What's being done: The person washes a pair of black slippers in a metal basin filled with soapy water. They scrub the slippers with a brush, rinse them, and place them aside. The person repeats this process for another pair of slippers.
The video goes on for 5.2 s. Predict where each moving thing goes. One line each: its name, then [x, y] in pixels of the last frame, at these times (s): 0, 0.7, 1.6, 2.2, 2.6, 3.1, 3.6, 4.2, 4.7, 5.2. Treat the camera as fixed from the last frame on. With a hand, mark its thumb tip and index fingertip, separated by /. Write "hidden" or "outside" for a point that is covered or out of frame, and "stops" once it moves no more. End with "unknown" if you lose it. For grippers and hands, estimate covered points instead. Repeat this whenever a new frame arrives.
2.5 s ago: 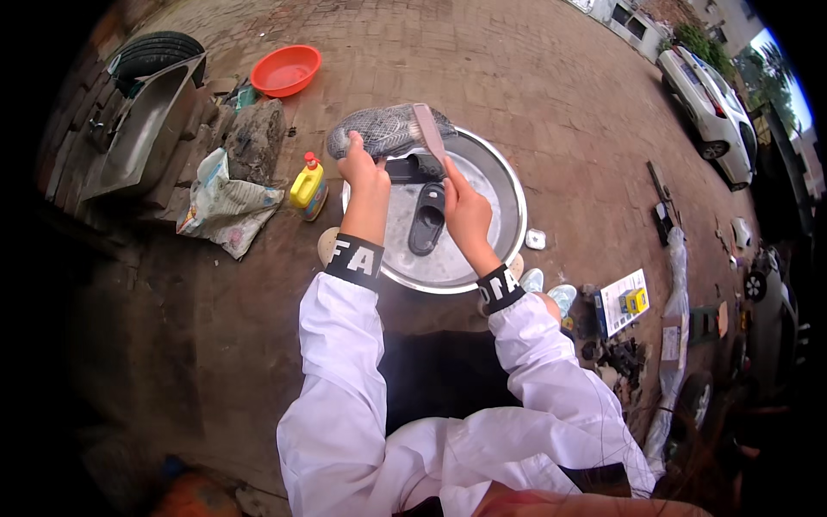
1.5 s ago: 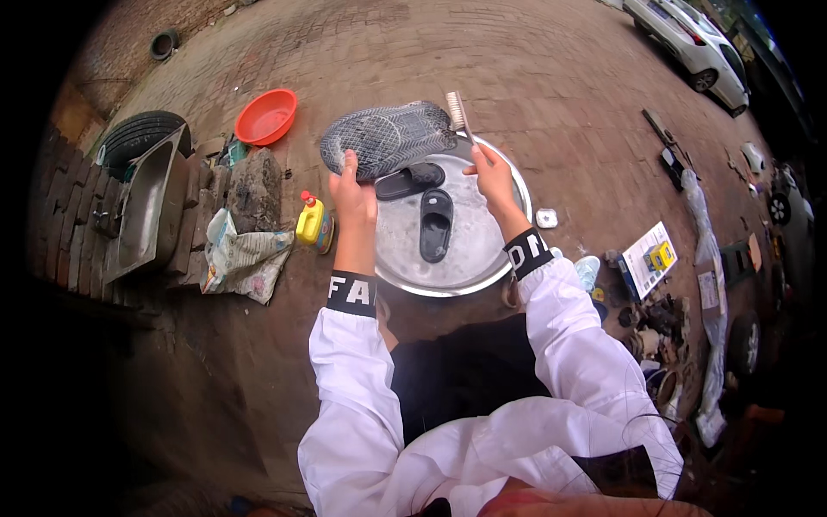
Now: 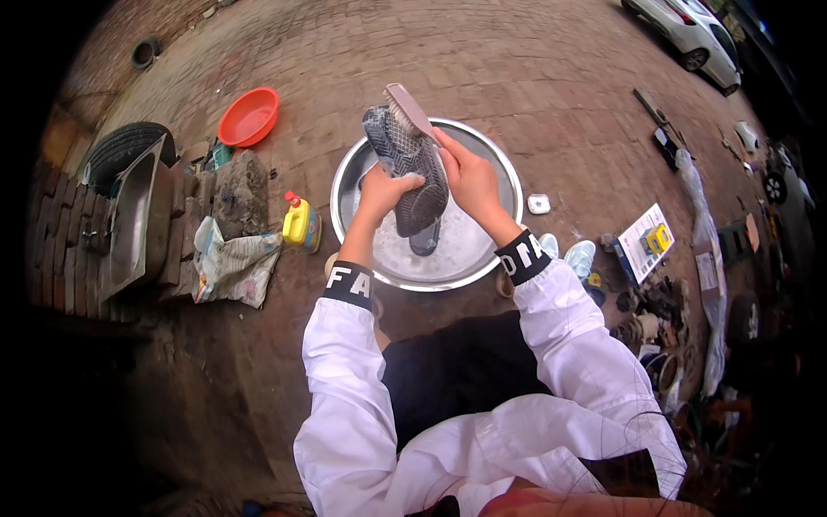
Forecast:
navy slipper with white logo: [408, 171] [396, 187] [383, 184] [392, 166] [392, 170] [358, 159] [385, 172] [385, 175] [394, 161] [390, 168]
pink scrub brush: [416, 116] [386, 159] [379, 170] [416, 117] [410, 120] [402, 148] [405, 123] [414, 129] [425, 122] [410, 139]
left hand: [417, 180]/[409, 162] [404, 188]/[396, 174] [396, 193]/[385, 175] [400, 193]/[387, 176] [405, 188]/[392, 165] [368, 166]/[364, 153] [389, 185]/[383, 163] [395, 202]/[387, 176] [392, 197]/[378, 179] [382, 201]/[370, 187]
right hand: [441, 155]/[435, 132] [423, 193]/[411, 170] [418, 202]/[408, 179] [446, 146]/[438, 133] [437, 156]/[431, 137] [431, 181]/[423, 162] [438, 157]/[431, 136] [445, 162]/[438, 142] [448, 152]/[444, 134] [440, 175]/[434, 154]

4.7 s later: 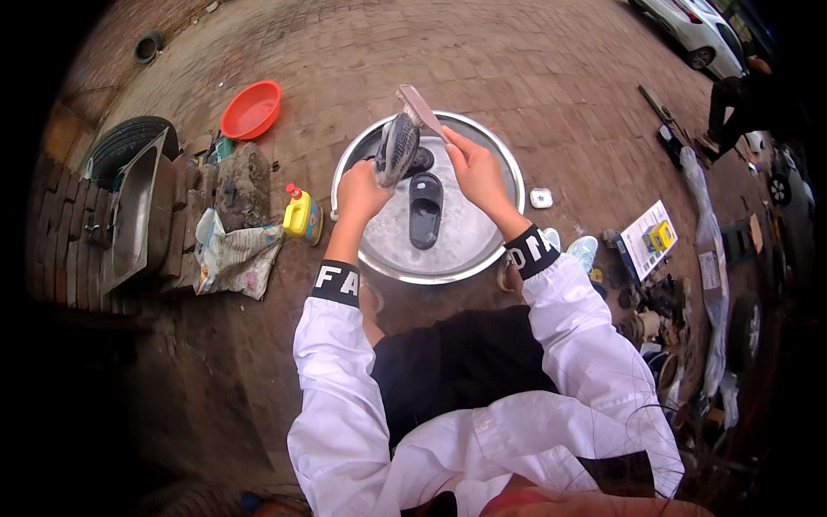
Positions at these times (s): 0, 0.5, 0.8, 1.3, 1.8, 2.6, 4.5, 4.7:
navy slipper with white logo: [394, 154] [390, 162] [379, 160] [385, 162] [388, 178] [386, 166] [381, 158] [381, 156]
pink scrub brush: [425, 115] [410, 132] [388, 174] [413, 130] [379, 166] [391, 135] [407, 144] [402, 141]
left hand: [392, 190]/[379, 172] [382, 194]/[370, 180] [373, 190]/[365, 175] [375, 189]/[369, 169] [392, 178]/[389, 161] [389, 165]/[388, 148] [350, 163]/[350, 160] [361, 165]/[360, 155]
right hand: [448, 145]/[444, 127] [439, 168]/[433, 147] [426, 206]/[415, 182] [440, 170]/[434, 144] [418, 198]/[409, 172] [424, 173]/[418, 150] [416, 208]/[440, 170] [416, 202]/[439, 165]

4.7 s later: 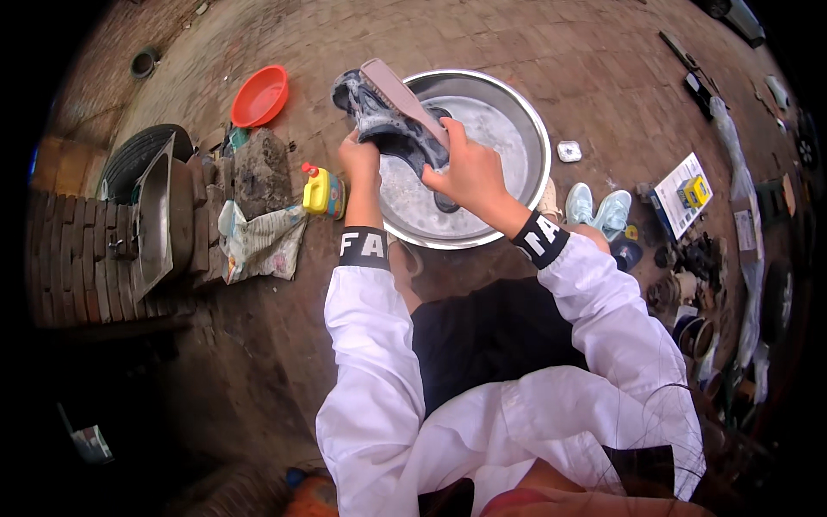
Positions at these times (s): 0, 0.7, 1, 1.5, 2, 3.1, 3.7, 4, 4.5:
navy slipper with white logo: [392, 123] [423, 121] [486, 129] [482, 150] [464, 147] [452, 155] [463, 176] [471, 193] [477, 187]
pink scrub brush: [408, 105] [458, 95] [520, 117] [508, 156] [504, 152] [497, 135] [490, 131] [492, 139] [500, 135]
left hand: [374, 133]/[373, 124] [402, 128]/[400, 131] [447, 165]/[437, 160] [491, 183]/[480, 192] [464, 175]/[447, 186] [462, 184]/[445, 192] [457, 198]/[434, 199] [453, 203]/[436, 196] [472, 188]/[471, 183]
right hand: [432, 166]/[451, 126] [462, 143]/[474, 128] [507, 140]/[520, 141] [498, 173]/[517, 173] [502, 171]/[511, 173] [493, 154]/[492, 156] [489, 146]/[491, 153] [487, 163]/[500, 162] [495, 159]/[509, 162]

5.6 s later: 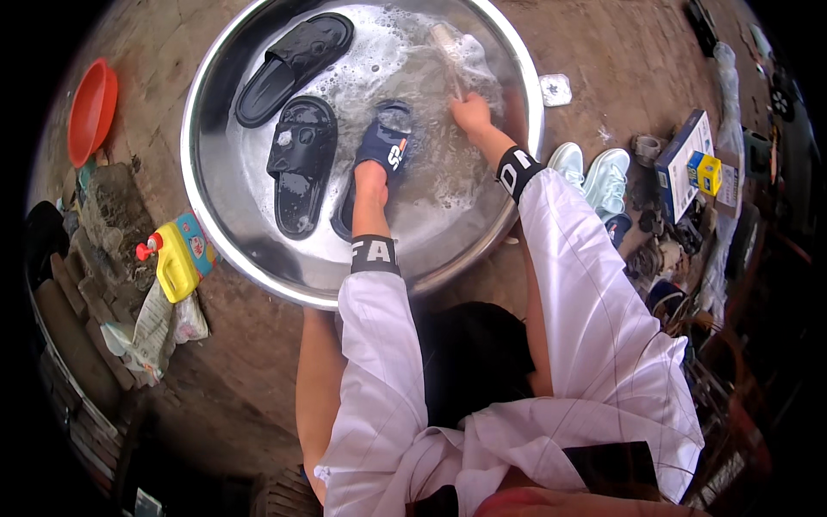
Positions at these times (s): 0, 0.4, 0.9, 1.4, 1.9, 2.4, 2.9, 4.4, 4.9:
navy slipper with white logo: [376, 165] [379, 166] [383, 168] [383, 172] [386, 167] [379, 175] [390, 155] [399, 121] [389, 91]
pink scrub brush: [451, 65] [421, 75] [422, 84] [379, 140] [370, 138] [354, 156] [417, 74] [414, 31] [441, 82]
left hand: [378, 139]/[385, 135] [369, 148]/[376, 145] [377, 146]/[385, 139] [416, 144]/[417, 134] [409, 147]/[410, 131] [408, 142]/[409, 135] [380, 136]/[388, 135] [395, 163]/[398, 141] [380, 144]/[344, 150]
right hand: [446, 101]/[445, 105] [427, 100]/[428, 111] [431, 100]/[447, 113] [410, 124]/[425, 126] [398, 127]/[411, 130] [394, 135]/[406, 138] [415, 111]/[435, 98] [414, 68]/[434, 70] [429, 111]/[435, 111]

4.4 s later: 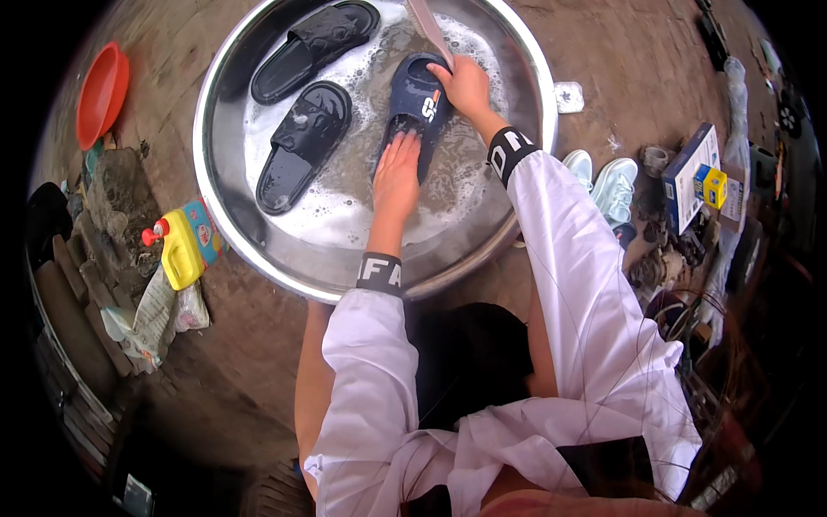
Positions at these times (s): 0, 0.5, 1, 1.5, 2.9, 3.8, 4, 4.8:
navy slipper with white logo: [412, 120] [403, 90] [406, 74] [381, 79] [419, 102] [383, 85] [387, 80] [390, 80]
pink scrub brush: [432, 31] [455, 83] [464, 76] [410, 125] [421, 85] [404, 99] [416, 121] [479, 79]
left hand: [407, 161]/[411, 140] [393, 143]/[356, 146] [396, 127]/[359, 127] [399, 134]/[370, 136] [438, 158]/[426, 163] [394, 124]/[400, 132] [396, 127]/[400, 136] [394, 125]/[381, 131]
right hand: [430, 68]/[450, 71] [442, 112]/[447, 112] [451, 110]/[455, 116] [433, 158]/[421, 133] [440, 132]/[430, 103] [429, 135]/[416, 112] [438, 147]/[423, 127] [486, 109]/[481, 90]

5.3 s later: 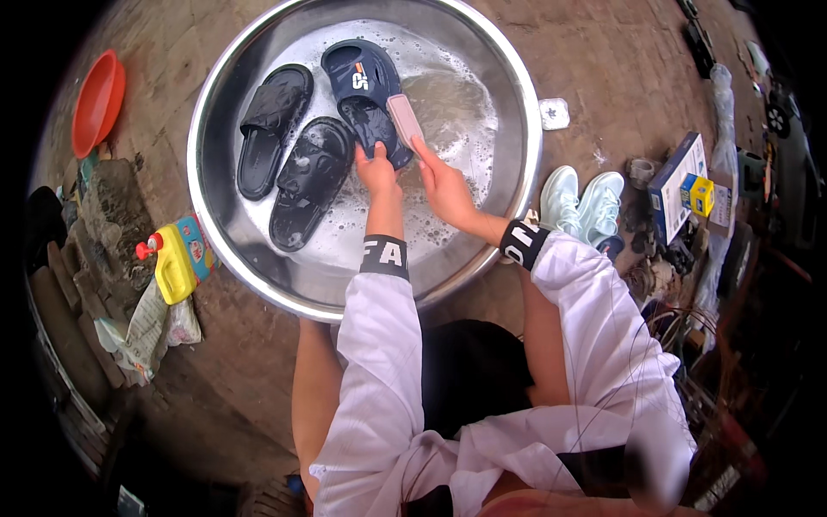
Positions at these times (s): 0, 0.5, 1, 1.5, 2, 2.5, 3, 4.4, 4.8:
navy slipper with white logo: [367, 102] [376, 111] [373, 119] [378, 115] [382, 134] [369, 152] [369, 162] [411, 182] [410, 188]
pink scrub brush: [408, 128] [420, 138] [398, 136] [395, 111] [438, 86] [386, 136] [380, 146] [404, 120] [413, 118]
left hand: [376, 145]/[362, 140] [381, 154]/[365, 152] [385, 161]/[367, 157] [384, 163]/[372, 164] [364, 182]/[329, 175] [345, 185]/[319, 181] [342, 193]/[319, 191] [375, 176]/[351, 175] [381, 172]/[358, 163]
right hand: [420, 164]/[414, 140] [421, 161]/[421, 142] [411, 160]/[407, 135] [400, 144]/[396, 121] [450, 108]/[446, 89] [422, 140]/[407, 128] [422, 133]/[411, 124] [417, 116]/[434, 128] [411, 111]/[442, 117]

